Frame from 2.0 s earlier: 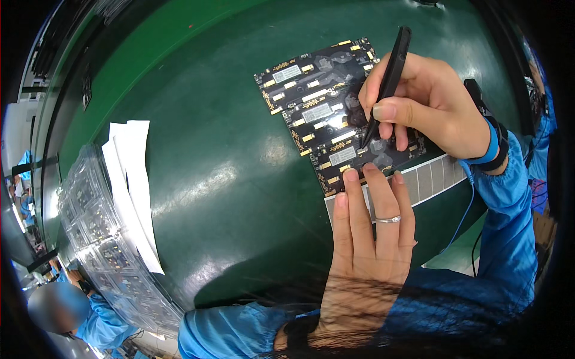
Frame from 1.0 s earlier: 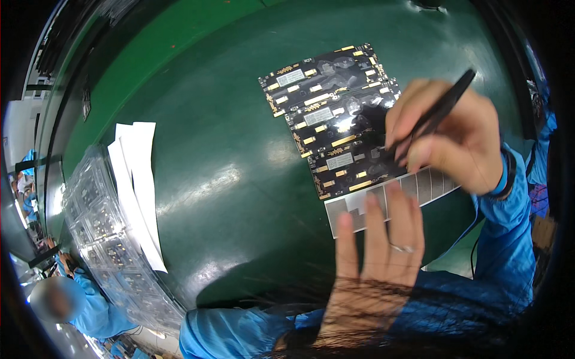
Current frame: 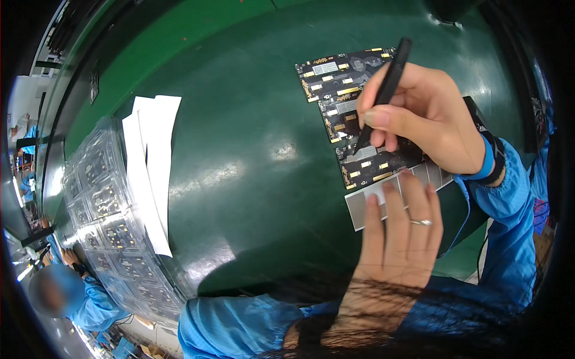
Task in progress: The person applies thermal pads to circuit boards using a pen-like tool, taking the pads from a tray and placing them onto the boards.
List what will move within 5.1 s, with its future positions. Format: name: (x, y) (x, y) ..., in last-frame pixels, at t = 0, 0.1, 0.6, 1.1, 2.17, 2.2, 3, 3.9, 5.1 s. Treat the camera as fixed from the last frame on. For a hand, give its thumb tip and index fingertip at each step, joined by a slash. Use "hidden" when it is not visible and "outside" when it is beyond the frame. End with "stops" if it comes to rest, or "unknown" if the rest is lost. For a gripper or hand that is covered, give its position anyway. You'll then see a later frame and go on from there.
black tweezers: (384, 94) (379, 93) (380, 96) (376, 87) (397, 84) (405, 85) (384, 113) (439, 23) hidden
black circuit board: (388, 160) (387, 155) (389, 158) (388, 153) (383, 154) (383, 154) (368, 167) (372, 145) outside
strip of gray thermal pads: (404, 188) (411, 186) (411, 186) (411, 186) (411, 186) (411, 186) (411, 186) (411, 186) (440, 179)
left hand: (429, 229)/(417, 190) (401, 219)/(382, 179) (396, 214)/(372, 177) (407, 237)/(373, 176) (399, 227)/(367, 168) (396, 226)/(363, 166) (366, 220)/(338, 167) (355, 183)/(349, 145) (425, 243)/(429, 179)
right hand: (370, 113)/(366, 111) (366, 116)/(360, 113) (368, 118)/(360, 114) (364, 109)/(358, 106) (380, 112)/(371, 103) (384, 114)/(375, 104) (374, 142)/(367, 132) (436, 16)/(410, 20) unknown

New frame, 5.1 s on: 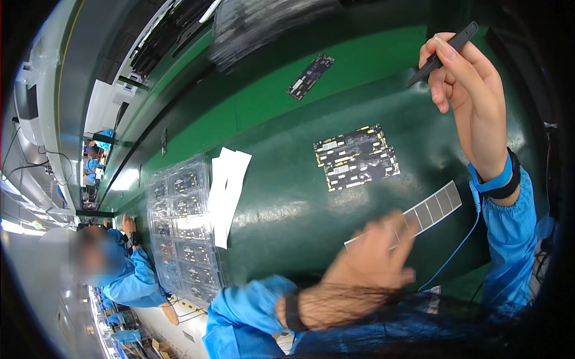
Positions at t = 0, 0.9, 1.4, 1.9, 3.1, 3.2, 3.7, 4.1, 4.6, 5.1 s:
black tweezers: (442, 56) (385, 169) (386, 175) (395, 126) (378, 132) (380, 132) (393, 133) (384, 179) (383, 166) (350, 137)
black circuit board: (361, 169) (361, 169) (361, 169) (361, 169) (373, 177) (374, 176) (364, 177) (364, 177) (364, 177) (373, 176)
strip of gray thermal pads: (411, 222) (391, 200) (379, 200) (392, 184) (392, 184) (392, 184) (392, 184) (384, 206) (397, 207) (396, 202)
left hand: (406, 276)/(411, 222) (412, 270)/(413, 223) (401, 255)/(405, 225) (413, 242)/(402, 192) (403, 249)/(391, 205) (403, 248)/(392, 203) (405, 257)/(386, 202) (400, 267)/(401, 234) (400, 261)/(402, 231) (378, 231)/(373, 203)
right hand: (446, 44)/(426, 50) (375, 188)/(373, 178) (376, 196)/(374, 190) (388, 130)/(388, 129) (372, 147)/(370, 145) (374, 149)/(371, 145) (382, 157)/(381, 149) (379, 205)/(376, 192) (376, 193)/(375, 187) (342, 149)/(347, 150)

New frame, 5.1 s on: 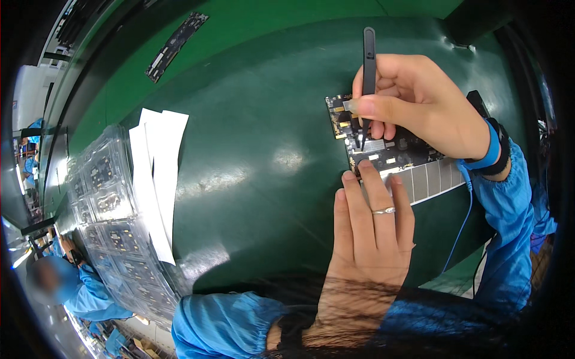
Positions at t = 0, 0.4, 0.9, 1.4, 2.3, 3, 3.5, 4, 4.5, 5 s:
black tweezers: (367, 88) (359, 90) (344, 88) (414, 88) (420, 174) (388, 105) (388, 107) (377, 104) (378, 103) (385, 80)
black circuit board: (395, 151) (393, 150) (388, 156) (398, 155) (391, 152) (399, 160) (400, 162) (396, 161) (395, 157) (394, 152)
strip of gray thermal pads: (417, 182) (417, 182) (417, 182) (417, 182) (403, 200) (419, 193) stops
left hand: (395, 225)/(385, 185) (391, 213)/(383, 172) (382, 204)/(362, 161) (390, 221)/(373, 166) (412, 265)/(409, 228) (409, 238)/(405, 197) (403, 232)/(394, 195) (402, 234)/(389, 190) unknown
right hand: (356, 107)/(357, 108) (350, 113)/(354, 114) (345, 114)/(363, 116) (395, 114)/(402, 120) (408, 199)/(405, 183) (377, 126)/(371, 120) (378, 126)/(372, 120) (367, 127)/(364, 122) (368, 126)/(366, 123) (371, 95)/(373, 104)

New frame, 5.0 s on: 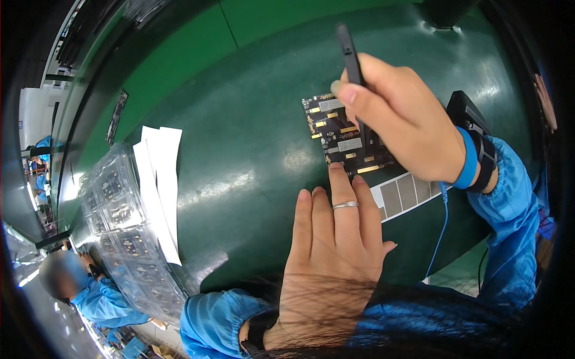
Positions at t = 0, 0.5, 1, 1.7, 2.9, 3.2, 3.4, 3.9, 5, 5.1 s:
black tweezers: (356, 81) (366, 73) (399, 16) (401, 44) (400, 39) (379, 95) (375, 102) (375, 89) (378, 72) (377, 71)
black circuit board: (370, 151) (395, 153) (381, 175) (170, 22) stops
black circuit board: (334, 114) (337, 138) (345, 103) (345, 103) (345, 103) (345, 103) (345, 103) (345, 103) (380, 126) (382, 128)
strip of gray thermal pads: (406, 193) (406, 193) (406, 193) (390, 140) (396, 126) (387, 145) (387, 149) (385, 142) (408, 160) (408, 160)
left hand: (383, 243)/(354, 183) (369, 211)/(359, 164) (353, 210)/(362, 159) (418, 237)/(416, 171) (399, 194)/(375, 128) (415, 250)/(416, 195) (412, 248)/(412, 193) (398, 239)/(374, 184) unknown
right hand: (341, 98)/(348, 106) (353, 73)/(351, 97) outside/(380, 18) (389, 60)/(367, 60) (393, 38)/(378, 43) (371, 104)/(365, 108) (367, 116)/(360, 121) (366, 105)/(359, 104) (370, 79)/(363, 82) (367, 79)/(361, 81)

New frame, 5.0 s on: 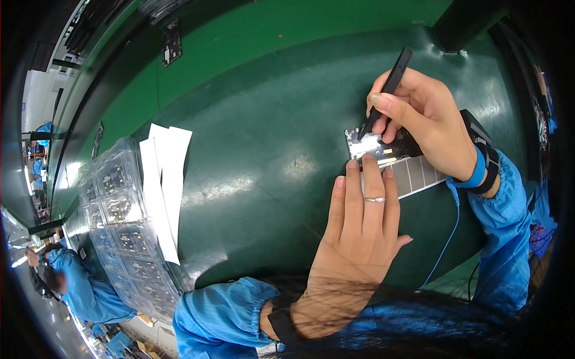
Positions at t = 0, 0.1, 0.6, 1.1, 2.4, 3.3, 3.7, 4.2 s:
black tweezers: (385, 92) (384, 92) (413, 82) (402, 142) (370, 98) (406, 87) (405, 101) (401, 103)
right hand: (377, 99)/(370, 101) (374, 99)/(368, 99) (397, 99)/(382, 92) (393, 160)/(387, 151) (363, 111)/(360, 116) (392, 92)/(387, 98) (398, 109)/(394, 113) (395, 113)/(391, 116)

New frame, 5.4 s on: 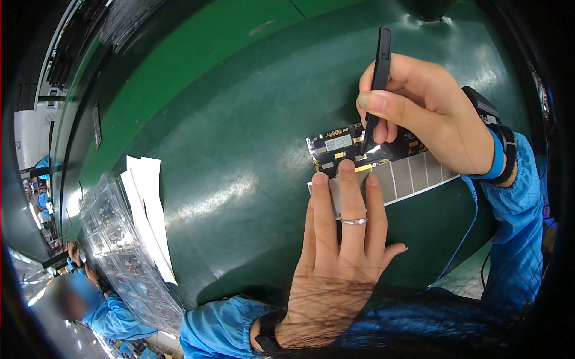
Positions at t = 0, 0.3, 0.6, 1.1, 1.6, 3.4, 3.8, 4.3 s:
black tweezers: (377, 86) (378, 83) (378, 87) (381, 87) (380, 88) (388, 24) (377, 34) (375, 40)
black circuit board: (361, 149) (360, 149) (361, 149) (361, 149) (361, 150) (175, 22) stops
clear plastic tray: (121, 253) (121, 253) (121, 253) (121, 253) (121, 253) (121, 253) (144, 255) (77, 245)
left hand: (392, 245)/(366, 183) (391, 243)/(367, 182) (392, 242)/(367, 182) (393, 242)/(367, 182) (391, 243)/(366, 183) (151, 310)/(145, 303) (170, 312)/(169, 311) (117, 318)/(109, 304)
right hand: (368, 102)/(366, 108) (369, 96)/(365, 103) (367, 103)/(365, 107) (367, 105)/(368, 109) (367, 111)/(369, 113) (385, 20)/(372, 30) (375, 22)/(364, 36) (364, 36)/(355, 53)

